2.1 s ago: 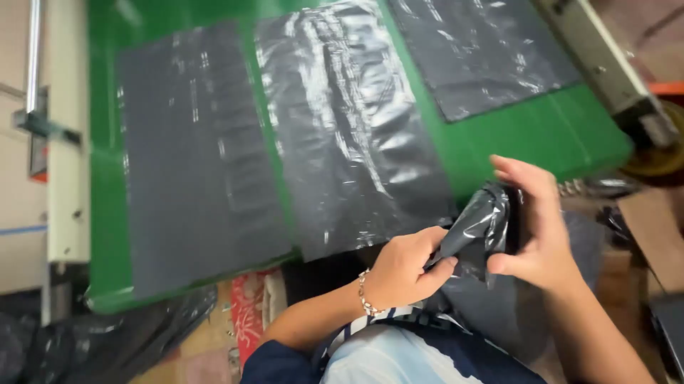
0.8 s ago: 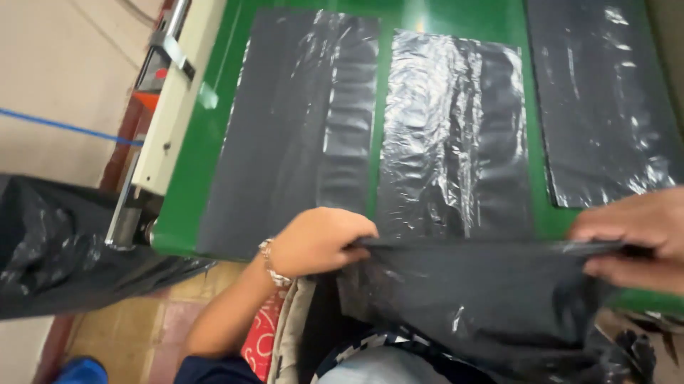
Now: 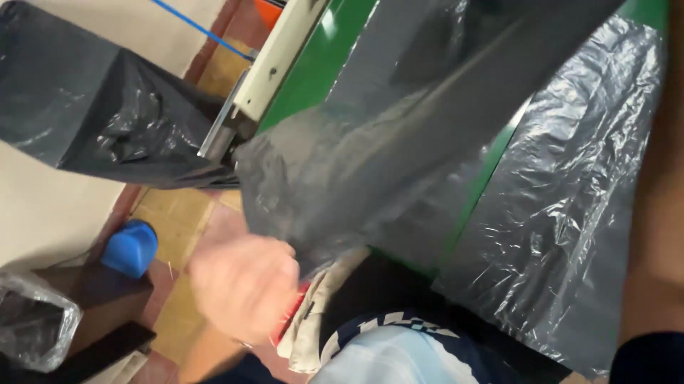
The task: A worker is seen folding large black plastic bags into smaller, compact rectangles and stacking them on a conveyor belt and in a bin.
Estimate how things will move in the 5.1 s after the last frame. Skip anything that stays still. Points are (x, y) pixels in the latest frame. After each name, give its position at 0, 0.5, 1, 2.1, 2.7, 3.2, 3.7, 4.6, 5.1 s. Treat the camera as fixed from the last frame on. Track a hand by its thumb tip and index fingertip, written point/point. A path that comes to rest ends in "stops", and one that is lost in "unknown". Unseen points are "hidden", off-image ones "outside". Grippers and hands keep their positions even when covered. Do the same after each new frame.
black plastic bag: (411, 123) (414, 104) (410, 112) (406, 110) (406, 110) (406, 110) hidden hidden hidden
crinkled glossy black plastic bag: (556, 203) (556, 203) (556, 203) (567, 201) (592, 221) outside (437, 117) (412, 109) (413, 114)
left hand: (291, 261)/(286, 266) (393, 234)/(399, 237) (405, 243)/(413, 251) (466, 325)/(460, 295) (549, 347)/(565, 350) (519, 327)/(534, 325) (313, 248)/(333, 219) (341, 218)/(352, 215) (369, 228)/(369, 199)

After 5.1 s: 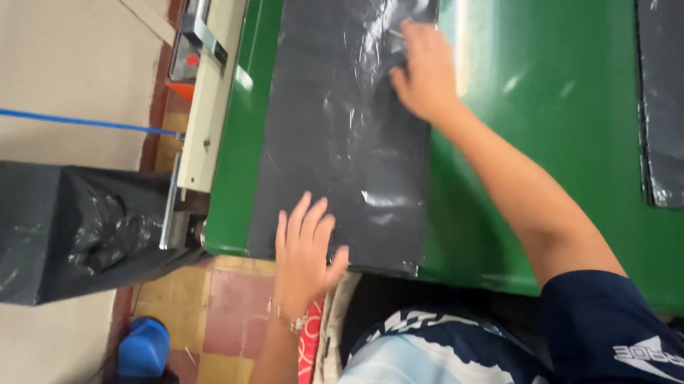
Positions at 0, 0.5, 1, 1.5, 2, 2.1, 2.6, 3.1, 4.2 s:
crinkled glossy black plastic bag: (347, 128) (349, 144) (353, 133) (353, 135) (366, 127) (381, 137) (428, 184) (420, 160) (433, 196)
left hand: (343, 249)/(333, 222) (348, 216)/(320, 167) (311, 239)/(311, 228) (317, 255)/(302, 226) (266, 232)/(283, 217) (280, 245)/(299, 227) (341, 184)/(347, 169) (339, 120)/(329, 129) (314, 155)/(367, 156)
right hand: (396, 71)/(404, 24) (397, 158)/(401, 112) (382, 233)/(382, 220) (392, 228)/(393, 206) (436, 213)/(432, 211) (462, 216)/(458, 214) (523, 168)/(520, 156) (475, 117)/(481, 106) (501, 143)/(500, 137)

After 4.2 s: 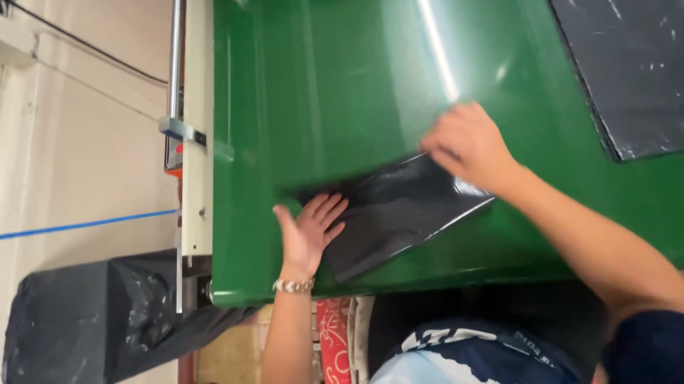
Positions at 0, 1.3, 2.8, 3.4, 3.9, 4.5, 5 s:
crinkled glossy black plastic bag: (390, 213) (398, 194) (354, 198) stops
stack of black plastic bags: (631, 69) (631, 69) outside outside outside outside (571, 158)
left hand: (273, 206)/(328, 192) (356, 259)/(352, 271) (645, 194)/(668, 142) outside/(677, 129) (623, 151)/(617, 151) (527, 157)/(517, 155) (467, 107)/(451, 114)
right hand: (425, 153)/(426, 147) (394, 258)/(384, 207) outside outside outside outside (651, 96)/(659, 99)

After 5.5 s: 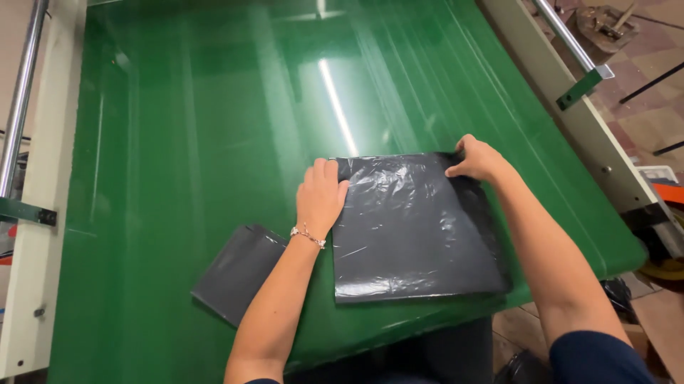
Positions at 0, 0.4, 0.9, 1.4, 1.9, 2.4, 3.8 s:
stack of black plastic bags: (415, 227) (420, 219) (416, 260) (421, 265) (416, 260) (450, 275) (247, 281)
left hand: (345, 183)/(333, 171) (381, 254)/(384, 217) (336, 274)/(336, 240) (423, 265)/(420, 231) (369, 309)/(371, 280) (441, 259)/(427, 288) (211, 268)/(199, 268)
right hand: (446, 176)/(460, 152) (458, 159)/(459, 148) (486, 288)/(478, 286) (410, 266)/(412, 228) (437, 268)/(450, 228) (441, 326)/(440, 337) (274, 280)/(273, 249)

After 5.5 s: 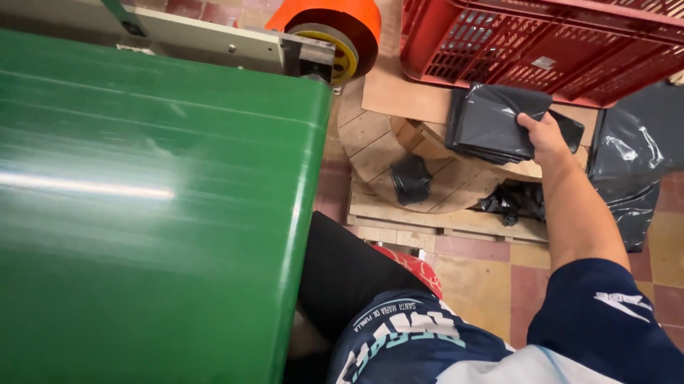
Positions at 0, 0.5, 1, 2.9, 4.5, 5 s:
stack of black plastic bags: (502, 121) (493, 122) (466, 124) hidden hidden hidden
right hand: (518, 113)/(520, 110) (506, 116)/(516, 114) (459, 110)/(471, 100) (274, 270)/(257, 257) unknown

